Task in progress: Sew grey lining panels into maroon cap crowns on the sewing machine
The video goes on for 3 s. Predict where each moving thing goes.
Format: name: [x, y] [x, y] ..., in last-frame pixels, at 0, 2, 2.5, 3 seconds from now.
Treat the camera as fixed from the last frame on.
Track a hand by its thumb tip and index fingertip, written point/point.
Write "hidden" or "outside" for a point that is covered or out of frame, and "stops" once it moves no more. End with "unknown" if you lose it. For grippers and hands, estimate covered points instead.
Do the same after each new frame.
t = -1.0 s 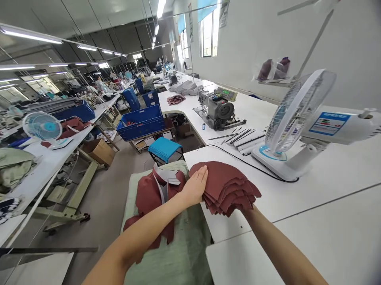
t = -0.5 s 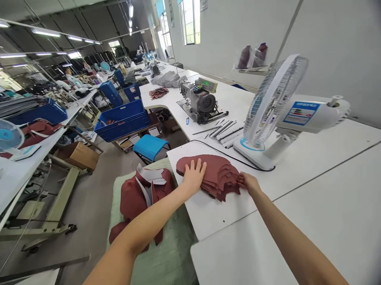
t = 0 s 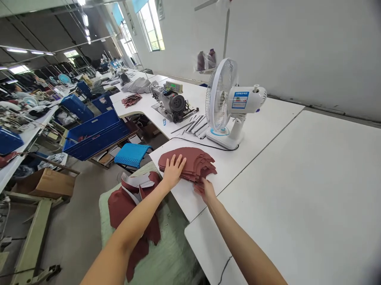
stack of maroon fabric panels: [188, 164] [188, 150] stops
right hand: [201, 176]/[199, 178] outside outside unknown

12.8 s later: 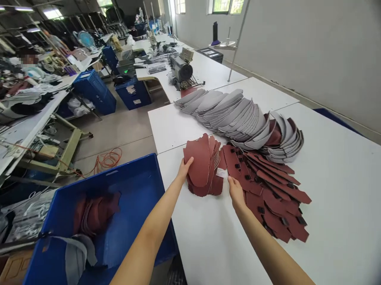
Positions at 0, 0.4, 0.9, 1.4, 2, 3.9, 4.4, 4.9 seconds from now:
stack of grey-backed maroon panels: [199, 162] [197, 163] [187, 161] [185, 165] [211, 230] [221, 231] stops
bundle of maroon panels: hidden hidden [210, 153] [210, 153] [210, 153] [210, 153] [203, 164] [205, 159]
white fabric tie strip: hidden hidden hidden hidden [171, 164] [159, 167] hidden hidden
left hand: [192, 156]/[189, 155] [188, 155]/[192, 155] [181, 162]/[187, 163] [182, 173]/[184, 170] [182, 208]/[195, 204] [165, 164]/[163, 163] [195, 158]/[194, 156] [186, 154]/[185, 154]
right hand: [227, 174]/[227, 174] [199, 161]/[209, 154] [188, 171]/[191, 160] [188, 175]/[202, 163] [227, 247]/[216, 218] [225, 223]/[228, 221] [215, 156]/[217, 160] [210, 144]/[211, 147]

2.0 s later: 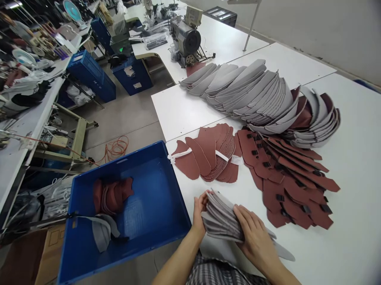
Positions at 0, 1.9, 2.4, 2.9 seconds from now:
stack of grey-backed maroon panels: [229, 219] [240, 221] stops
white fabric tie strip: [182, 154] [169, 157] hidden hidden
white fabric tie strip: [223, 156] [223, 156] [218, 153] [217, 148]
left hand: [196, 197]/[209, 192] [175, 153]/[173, 152] [206, 146]/[205, 144] [197, 141]/[195, 142]
right hand: [245, 233]/[234, 208] [244, 212]/[246, 210] [230, 143]/[231, 147] [224, 129]/[224, 133]

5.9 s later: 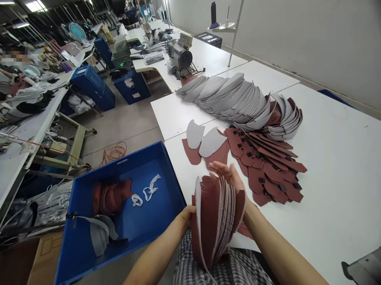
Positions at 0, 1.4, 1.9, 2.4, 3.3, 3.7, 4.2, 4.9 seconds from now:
stack of grey-backed maroon panels: [215, 219] [233, 204] [229, 196] stops
small set of maroon and grey panels: [193, 145] [193, 145] [193, 145] [193, 145] [195, 152] [192, 148] [186, 135] [211, 147]
left hand: [203, 200]/[210, 206] [224, 196]/[221, 198] [224, 145]/[220, 138] [213, 145]/[207, 140] [192, 149]/[187, 149] [196, 148]/[185, 139] [190, 128]/[189, 130] [213, 139]/[212, 140]
right hand: [230, 166]/[209, 170] [226, 182]/[223, 180] [223, 155]/[227, 156] [226, 152]/[226, 157] [228, 155]/[229, 159] [228, 157]/[229, 158] [229, 156]/[229, 158] [219, 144]/[217, 145]

